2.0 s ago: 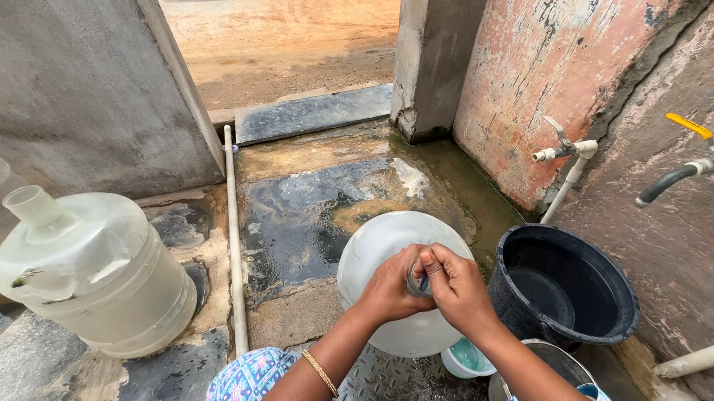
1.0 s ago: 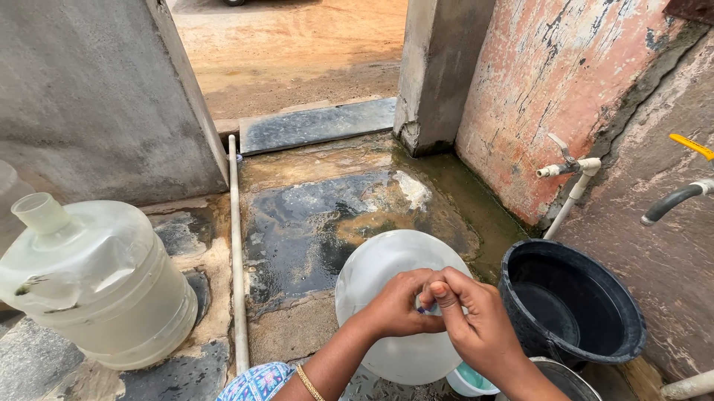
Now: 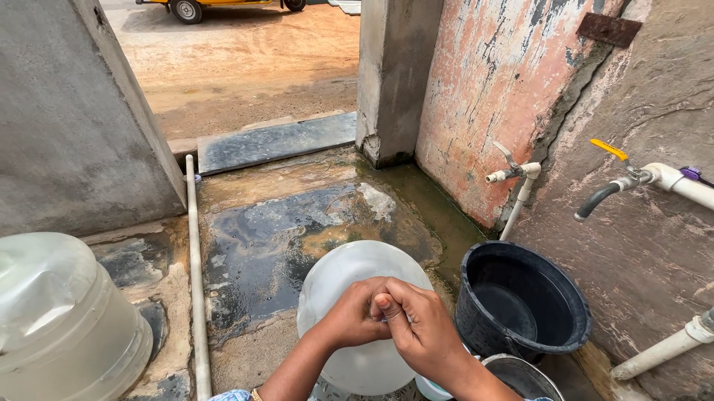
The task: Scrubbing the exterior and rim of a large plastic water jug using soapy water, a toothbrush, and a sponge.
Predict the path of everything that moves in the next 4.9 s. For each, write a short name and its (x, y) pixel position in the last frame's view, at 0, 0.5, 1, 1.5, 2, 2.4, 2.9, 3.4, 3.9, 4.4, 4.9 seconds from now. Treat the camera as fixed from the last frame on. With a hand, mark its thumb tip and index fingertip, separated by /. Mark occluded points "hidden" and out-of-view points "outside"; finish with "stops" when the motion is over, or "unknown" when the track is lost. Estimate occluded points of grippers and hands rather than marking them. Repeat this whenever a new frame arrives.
left hand: (402, 328)/(395, 303) (391, 321)/(391, 300) (394, 323)/(389, 302) (397, 329)/(392, 305) (394, 327)/(394, 302) (399, 329)/(393, 306) (400, 330)/(391, 307) (396, 327)/(397, 301) (392, 322)/(390, 298) (388, 342)/(393, 299) (401, 329)/(401, 301)
right hand: (377, 295)/(382, 314) (365, 307)/(373, 315) (369, 300)/(375, 316) (393, 301)/(390, 319) (373, 304)/(375, 309) (392, 298)/(386, 316) (383, 304)/(386, 324) (372, 301)/(376, 313) (379, 291)/(381, 308) (379, 294)/(381, 312) (388, 288)/(388, 305)

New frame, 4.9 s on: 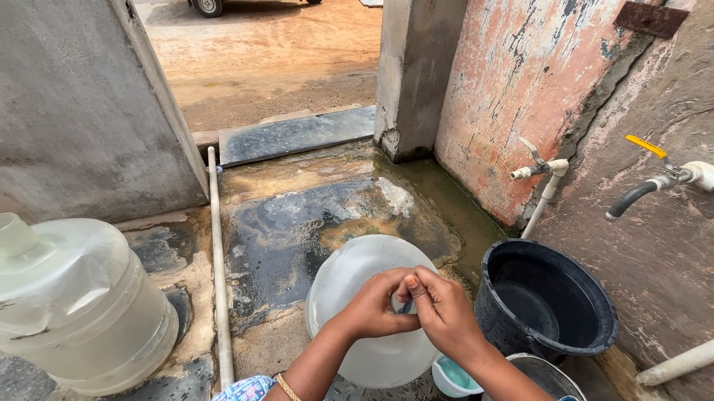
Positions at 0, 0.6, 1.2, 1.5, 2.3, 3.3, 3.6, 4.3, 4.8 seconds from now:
large translucent plastic water jug: (376, 310) (376, 313) (374, 311) (369, 310) (370, 308) (377, 314) (376, 308) (394, 310) (392, 310)
purple and teal toothbrush: (406, 305) (398, 312) (399, 308) (407, 296) (403, 287) (405, 299) (406, 302) (416, 310) (417, 306)
left hand: (420, 320)/(419, 292) (419, 327)/(419, 301) (417, 321)/(414, 295) (417, 303)/(411, 289) (423, 322)/(418, 280) (422, 326)/(415, 291) (425, 307)/(411, 272) (432, 329)/(433, 284) (430, 323)/(430, 283)
right hand: (408, 279)/(407, 296) (400, 287)/(400, 308) (396, 283)/(402, 296) (413, 274)/(409, 287) (416, 274)/(404, 279) (396, 312)/(396, 311) (405, 289)/(411, 296) (416, 299)/(415, 298) (419, 289)/(419, 295)

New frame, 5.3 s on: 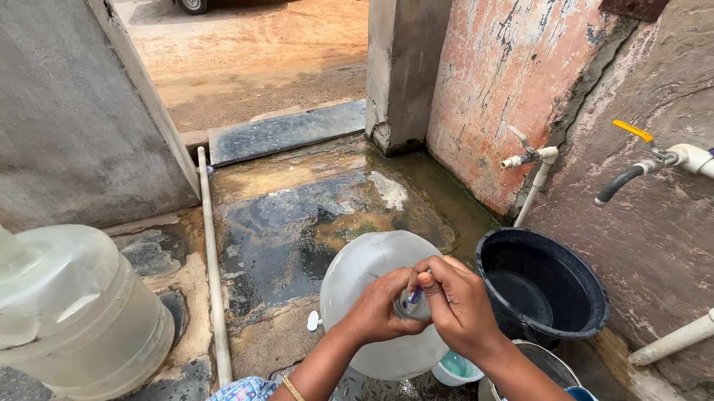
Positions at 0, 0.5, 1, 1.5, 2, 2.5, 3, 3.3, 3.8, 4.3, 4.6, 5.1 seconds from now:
purple and teal toothbrush: (414, 296) (414, 301) (416, 301) (406, 306) (406, 302) (399, 310) (403, 309) hidden hidden hidden hidden hidden
left hand: (426, 322)/(417, 288) (419, 323)/(418, 280) (417, 323)/(417, 279) (413, 323)/(418, 282) (428, 323)/(431, 272) (423, 328)/(425, 301) (424, 328)/(431, 299) (424, 330)/(425, 303) stops
right hand: (420, 273)/(418, 284) (424, 285)/(417, 295) (434, 287)/(422, 297) (403, 286)/(402, 291) (407, 285)/(407, 294) (400, 301)/(398, 307) (411, 298)/(408, 303) (405, 310)/(405, 314) (398, 304)/(395, 308) (404, 307)/(400, 305) (405, 313)/(411, 315) (401, 304)/(400, 306)

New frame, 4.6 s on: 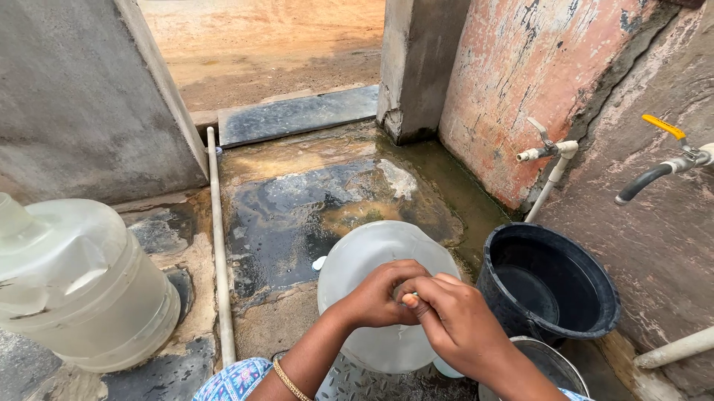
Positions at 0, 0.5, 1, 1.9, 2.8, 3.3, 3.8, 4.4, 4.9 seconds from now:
purple and teal toothbrush: hidden hidden hidden hidden (404, 279) (412, 282) (407, 286) (430, 290) (420, 285)
left hand: (427, 319)/(428, 290) (423, 319)/(428, 292) (422, 319)/(422, 292) (419, 321)/(419, 292) (431, 296)/(426, 232) (430, 295)/(425, 264) (431, 297)/(426, 270) (440, 309)/(440, 276) (440, 311)/(423, 282)
right hand: (411, 301)/(416, 304) (406, 292)/(405, 294) (406, 294)/(405, 297) (399, 293)/(399, 295) (406, 277)/(411, 285) (418, 265)/(414, 273) (417, 273)/(412, 279) (462, 260)/(450, 276) (425, 261)/(425, 270)

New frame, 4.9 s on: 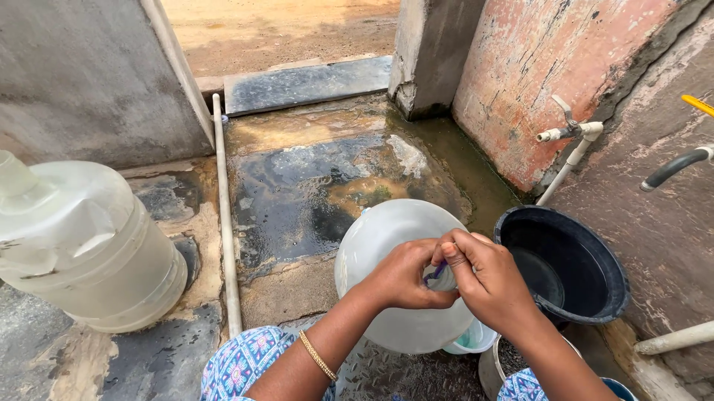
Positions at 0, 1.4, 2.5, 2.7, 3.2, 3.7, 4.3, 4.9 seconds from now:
large translucent plastic water jug: (407, 275) (386, 262) (393, 257) (394, 255) (397, 253) (401, 251) (395, 252) (395, 255)
purple and teal toothbrush: (437, 271) (436, 244) (430, 256) (414, 259) (418, 256) (426, 252) (420, 253) (449, 249)
left hand: (454, 298)/(437, 268) (457, 286)/(454, 249) (445, 286)/(446, 252) (438, 280)/(445, 244) (443, 280)/(446, 245) (453, 284)/(437, 228) (446, 273)/(447, 237) (447, 282)/(448, 255)
right hand: (445, 246)/(443, 256) (470, 214)/(463, 226) (434, 237)/(433, 243) (423, 239)/(421, 243) (424, 241)/(419, 242) (422, 240)/(423, 243) (424, 238)/(424, 242) (465, 228)/(455, 241)

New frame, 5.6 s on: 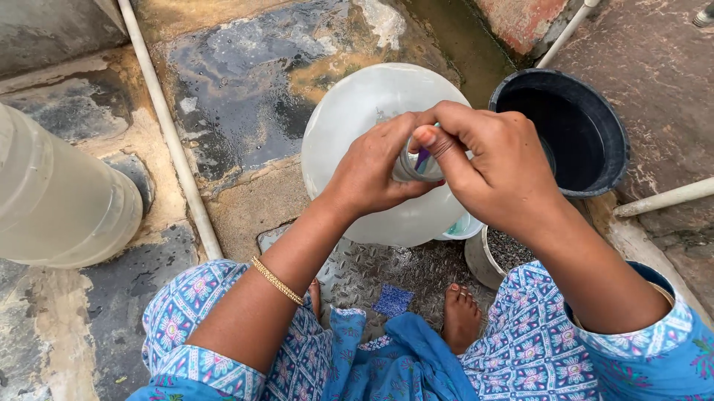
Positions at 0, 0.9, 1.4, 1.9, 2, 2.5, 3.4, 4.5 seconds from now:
large translucent plastic water jug: (389, 154) (388, 161) (336, 149) (338, 143) (342, 141) (351, 137) (339, 156) (317, 167)
purple and teal toothbrush: (423, 158) (514, 159) (396, 230) (365, 248) (365, 248) (381, 243) (492, 265) (492, 265)
blue scrub sponge: (393, 302) (393, 302) (393, 302) (386, 299) (396, 289) (413, 267) (464, 200) (351, 182)
left hand: (441, 181)/(437, 117) (430, 188)/(437, 142) (359, 151)/(351, 105) (360, 152)/(350, 106) (360, 152)/(351, 107) (365, 153)/(356, 105) (394, 141)/(364, 113) (341, 128)/(334, 116)
right hand: (424, 130)/(423, 134) (568, 131)/(537, 142) (456, 272)/(463, 254) (396, 298)/(400, 290) (409, 289)/(408, 284) (392, 254)/(394, 241) (484, 190)/(477, 181) (339, 201)/(359, 156)

